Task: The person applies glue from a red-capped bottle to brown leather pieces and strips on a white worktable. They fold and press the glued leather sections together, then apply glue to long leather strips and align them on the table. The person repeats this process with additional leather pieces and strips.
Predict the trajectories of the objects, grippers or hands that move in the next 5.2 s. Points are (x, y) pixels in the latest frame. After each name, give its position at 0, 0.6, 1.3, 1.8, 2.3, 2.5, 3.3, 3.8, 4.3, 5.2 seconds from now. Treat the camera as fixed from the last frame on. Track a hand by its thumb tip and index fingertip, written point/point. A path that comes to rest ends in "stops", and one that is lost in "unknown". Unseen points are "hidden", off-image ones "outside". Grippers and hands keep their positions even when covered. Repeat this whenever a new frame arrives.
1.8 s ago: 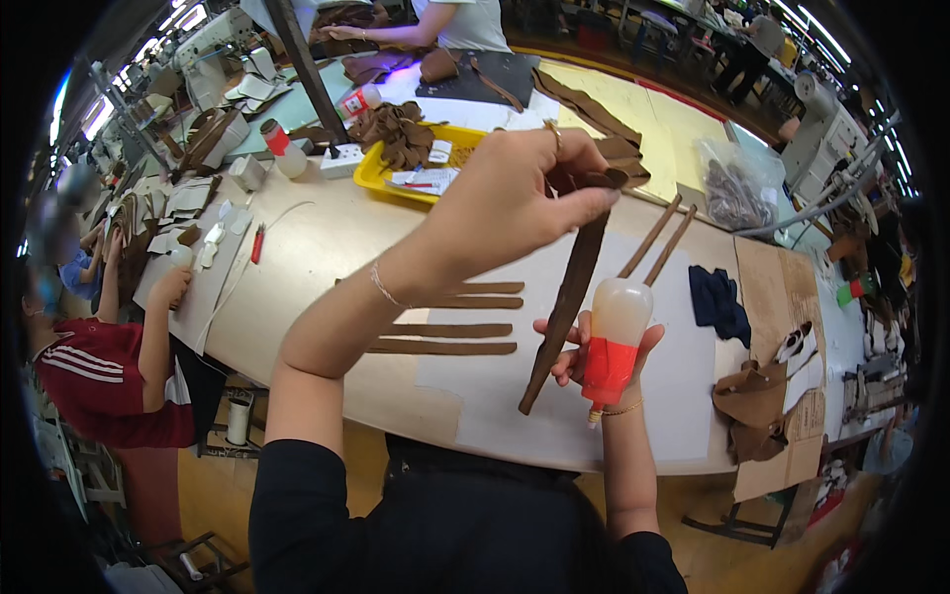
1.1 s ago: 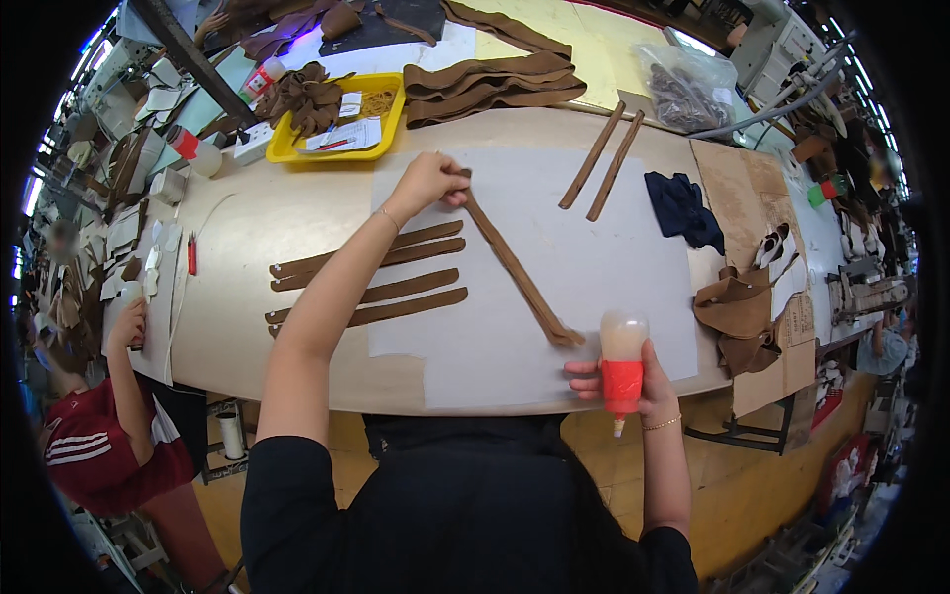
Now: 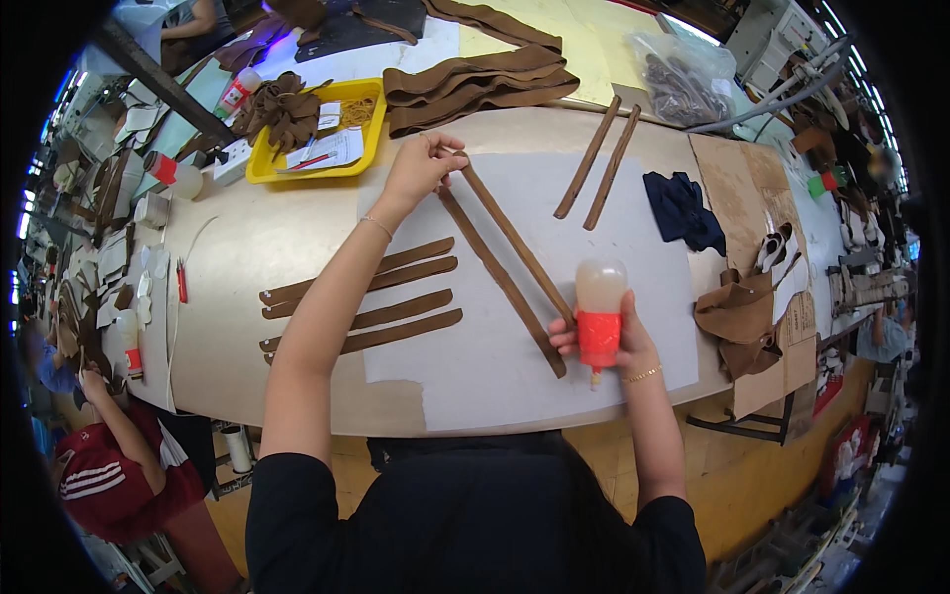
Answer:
red-capped glue bottle: (600, 315) (667, 307) (478, 111) (461, 119) (478, 115) (480, 119) (512, 162) (523, 152) (508, 161) (555, 225)
long brown leather strip: (518, 244) (528, 266) (526, 258) stops
left hand: (465, 163)/(461, 151) (468, 197)/(467, 179) (476, 221)/(471, 192) (475, 219)/(470, 192) (473, 218)/(469, 196) (472, 218)/(469, 196) (469, 214)/(468, 193) (468, 213)/(467, 193) (466, 213)/(468, 192) (461, 208)/(465, 188)
right hand: (635, 286)/(567, 308) (702, 290)/(634, 300) (456, 124)/(475, 112) (438, 140)/(458, 121) (454, 126)/(475, 116) (455, 130)/(477, 119) (486, 178)/(507, 161) (497, 161)/(514, 151) (483, 176)/(504, 162) (529, 245)/(545, 220)

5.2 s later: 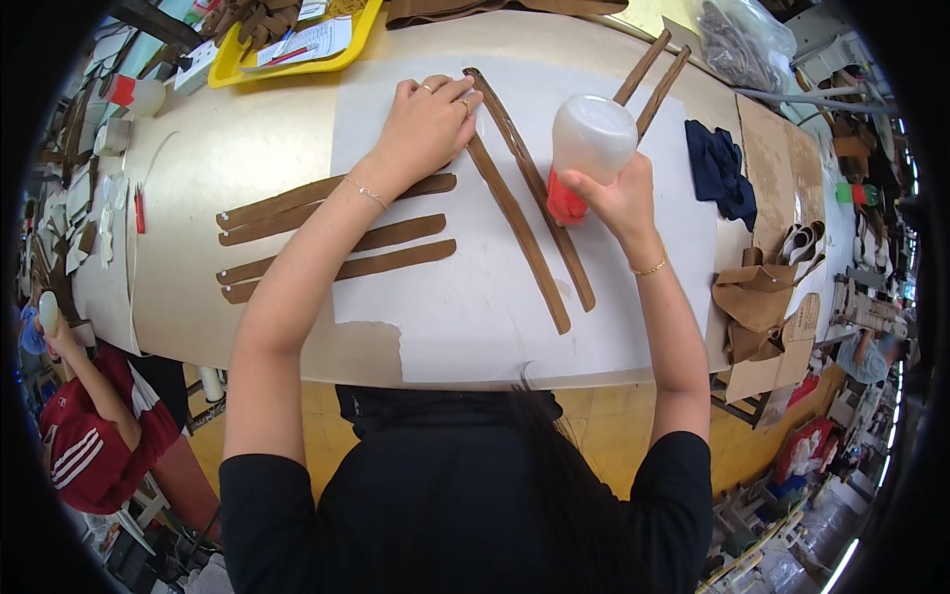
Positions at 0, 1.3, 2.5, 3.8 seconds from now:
red-capped glue bottle: (588, 156) (651, 286) (513, 21) (486, 43)
left hand: (467, 117)/(475, 94) (465, 112)/(473, 88) (452, 153)/(453, 123) (454, 150)/(456, 122)
right hand: (553, 175)/(573, 147) (635, 304)/(657, 258) (469, 41)/(488, 31) (444, 75)/(470, 55)

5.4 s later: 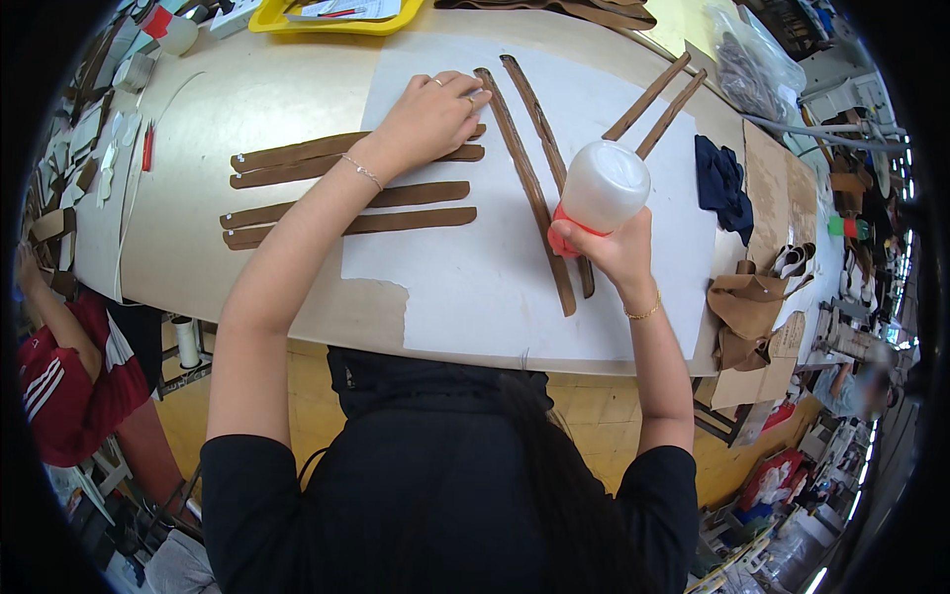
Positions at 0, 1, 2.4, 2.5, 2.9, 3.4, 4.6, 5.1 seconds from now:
red-capped glue bottle: (598, 196) (632, 283) (713, 261) stops
long brown leather strip: (555, 160) (555, 160) (555, 160) (555, 160) (555, 160) (556, 168) outside (433, 7)
left hand: (472, 118)/(484, 95) (466, 105)/(483, 84) (497, 69)/(485, 47) (496, 70)/(485, 48) (497, 73)/(489, 50) (499, 74)/(491, 54) outside outside
right hand: (556, 225)/(574, 196) (584, 297)/(612, 268) (738, 272)/(706, 242) stops

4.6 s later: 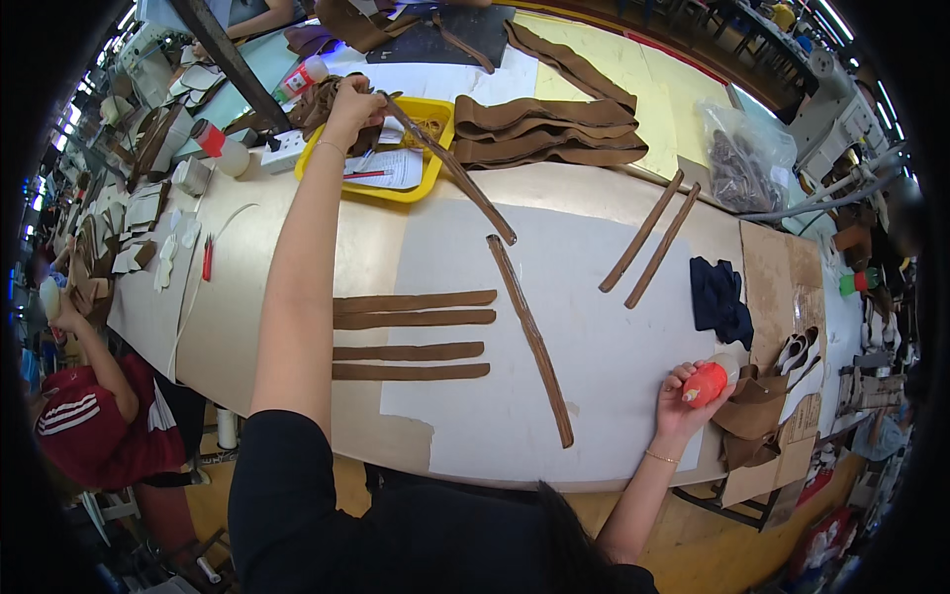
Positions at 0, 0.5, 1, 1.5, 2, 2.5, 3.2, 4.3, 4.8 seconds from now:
long brown leather strip: (534, 340) (534, 340) (534, 340) (534, 340) (534, 340) (534, 340) (534, 340) (536, 342) (512, 287)
left hand: (388, 99)/(370, 82) (383, 114)/(369, 89) (377, 114)/(372, 87) (377, 105)/(358, 76) (383, 115)/(394, 116) (709, 315)/(713, 296) (714, 321)/(730, 287) (495, 258)/(485, 231) (470, 205)/(456, 152)

